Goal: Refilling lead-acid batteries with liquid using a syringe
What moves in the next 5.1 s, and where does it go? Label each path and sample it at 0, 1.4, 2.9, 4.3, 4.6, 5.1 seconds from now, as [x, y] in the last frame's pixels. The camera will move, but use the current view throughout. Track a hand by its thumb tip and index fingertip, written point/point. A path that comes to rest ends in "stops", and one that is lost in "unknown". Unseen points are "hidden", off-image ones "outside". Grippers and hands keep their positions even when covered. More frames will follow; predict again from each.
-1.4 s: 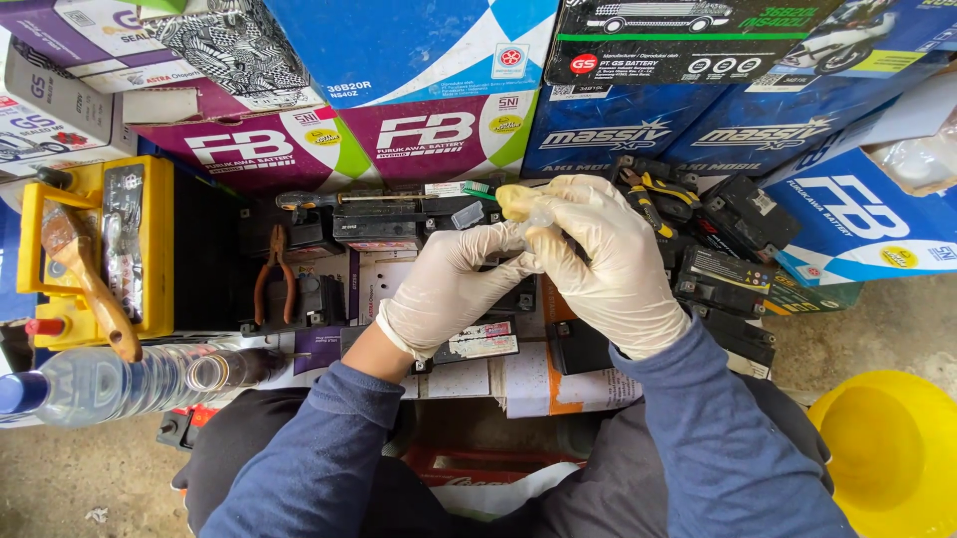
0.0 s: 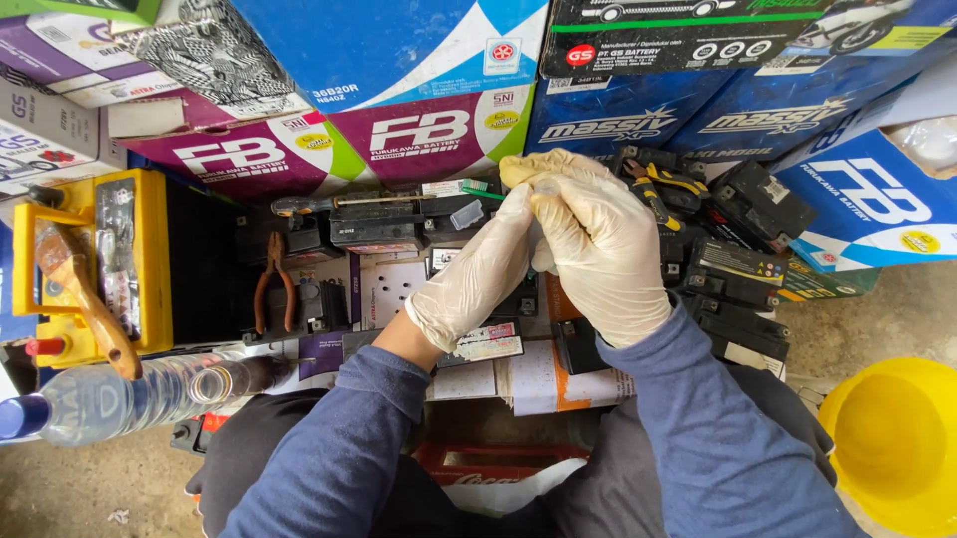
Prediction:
clear plastic syringe: [538, 217] [549, 224] [557, 229] [554, 216] stops
left hand: [527, 191]/[551, 175] [529, 207]/[552, 193] [535, 220]/[553, 198] [537, 229]/[568, 188] [536, 233]/[570, 194] [537, 243]/[567, 202]
right hand: [538, 193]/[521, 180] [513, 216]/[535, 181] [567, 175]/[534, 173] [556, 203]/[520, 175] [554, 206]/[516, 186] [551, 218]/[530, 204]

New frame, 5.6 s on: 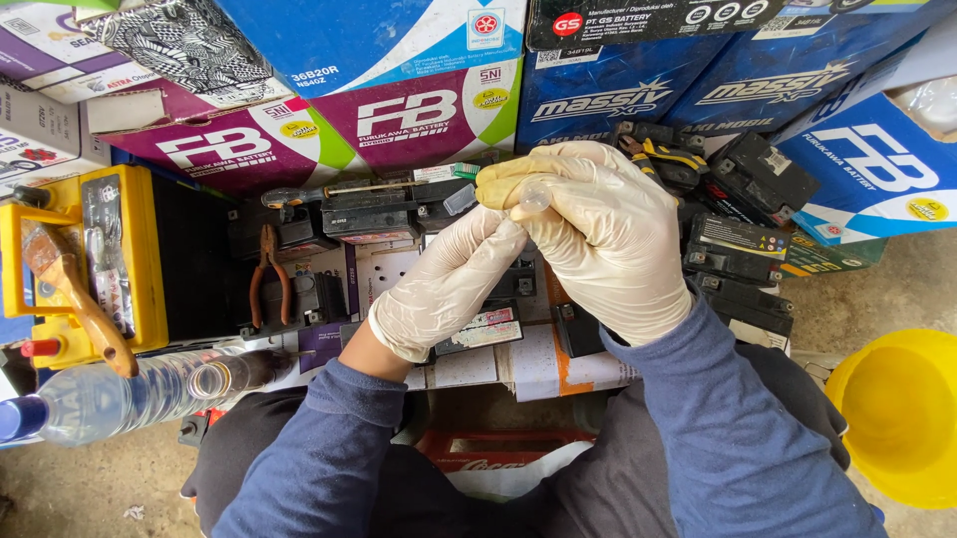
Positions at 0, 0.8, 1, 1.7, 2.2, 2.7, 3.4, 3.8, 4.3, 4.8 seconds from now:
clear plastic syringe: [529, 208] [530, 203] [531, 199] [521, 187] [525, 187] [494, 199] outside [182, 510] [191, 475] [186, 458]
left hand: [515, 233]/[541, 185] [522, 226]/[549, 188] [526, 213]/[528, 243] [524, 209]/[544, 174] [524, 215]/[540, 169] [487, 214]/[538, 174] outside/[196, 533] [138, 487]/[187, 437] [177, 452]/[202, 418] [170, 438]/[197, 407]
right hand: [522, 210]/[498, 187] [526, 195]/[497, 177] [526, 166]/[499, 162] [509, 144]/[486, 138] [514, 152]/[486, 135] [574, 207]/[579, 80] outside/[231, 500] outside/[178, 487] outside/[179, 463] [131, 516]/[172, 450]

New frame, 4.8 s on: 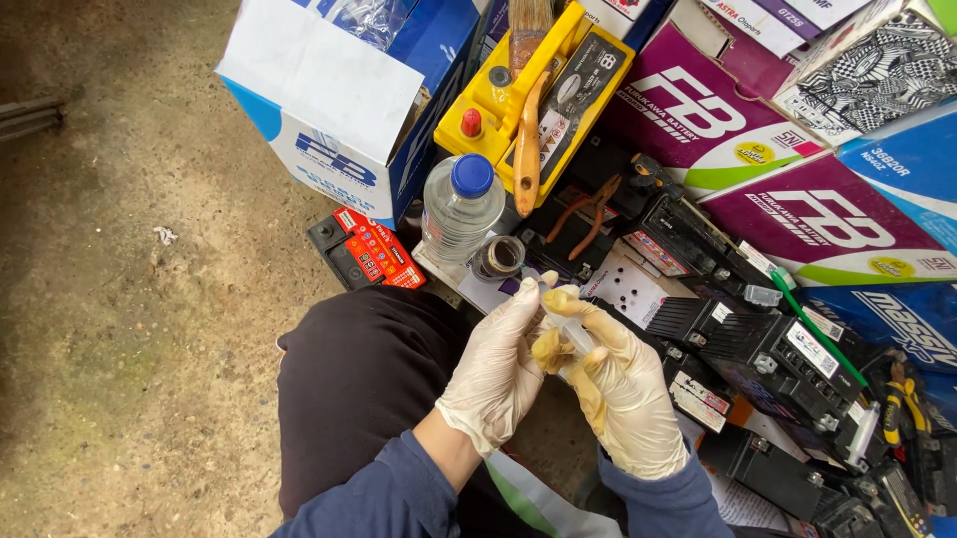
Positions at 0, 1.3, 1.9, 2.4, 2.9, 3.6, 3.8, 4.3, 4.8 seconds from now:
clear plastic syringe: [565, 321] [635, 342] outside outside outside outside outside outside outside
left hand: [533, 285]/[554, 277] [610, 304]/[626, 312] [950, 423]/[942, 384] [949, 370]/[946, 343] [945, 374]/[940, 345] [932, 376]/[933, 350] [939, 376]/[938, 352] [946, 373]/[942, 354] [950, 370]/[951, 351]
right hand: [596, 354]/[552, 303] [636, 359]/[643, 330] outside outside outside outside outside outside outside

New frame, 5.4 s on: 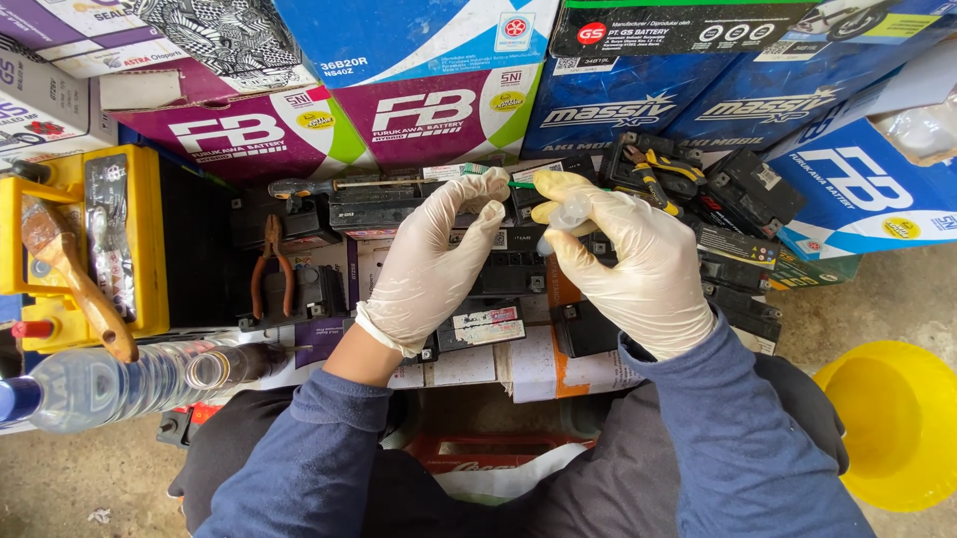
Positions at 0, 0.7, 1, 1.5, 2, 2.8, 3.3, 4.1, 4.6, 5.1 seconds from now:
clear plastic syringe: [562, 223] [554, 232] [557, 224] [557, 216] [565, 212] [561, 200] [561, 195] [566, 204] [567, 196] [555, 197]
left hand: [498, 210]/[505, 184] [507, 216]/[515, 188] [544, 246]/[550, 204] [562, 246]/[570, 210] [568, 245]/[569, 224] [565, 232]/[571, 238] [567, 226]/[567, 229] [583, 230]/[567, 230] [580, 232]/[568, 225] [546, 211]/[560, 220]
right hand: [558, 225]/[548, 203] [547, 237]/[553, 226] [554, 227]/[556, 209] [564, 202]/[544, 182] [572, 187]/[562, 178] [557, 182]/[536, 174] [558, 180]/[547, 165] [567, 172]/[552, 176] [561, 167]/[553, 164] [551, 146]/[539, 153]

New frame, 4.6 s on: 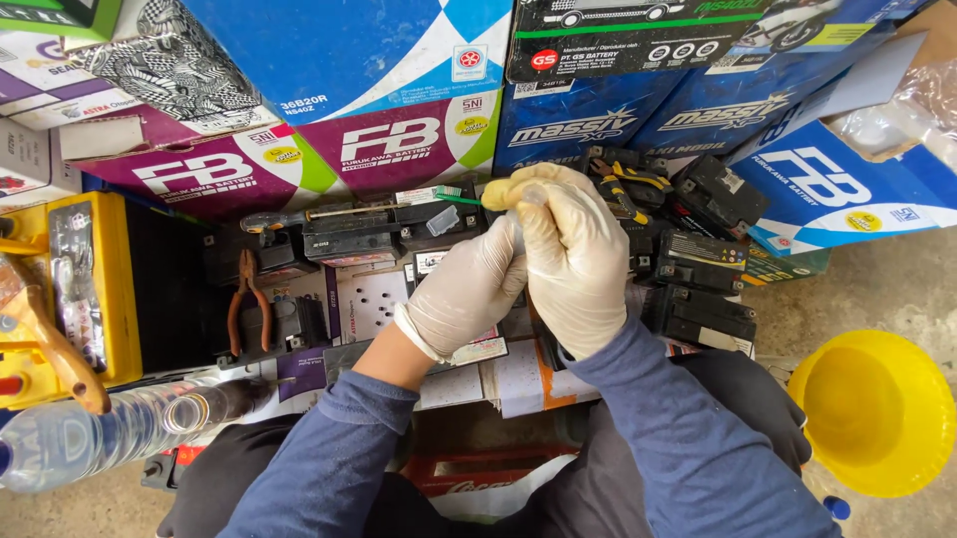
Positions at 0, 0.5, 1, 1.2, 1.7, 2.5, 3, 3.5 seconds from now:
left hand: [542, 253]/[529, 246] [507, 235]/[521, 242] [494, 223]/[501, 260] [496, 226]/[500, 261] [510, 231]/[523, 246] [495, 198]/[505, 236] [515, 184]/[563, 171] [514, 191]/[558, 182]
right hand: [509, 198]/[505, 193] [499, 177]/[491, 183] [517, 186]/[503, 192] [518, 187]/[495, 193] [504, 182]/[497, 187] [520, 185]/[499, 178] [526, 184]/[499, 159] [531, 167]/[513, 170]

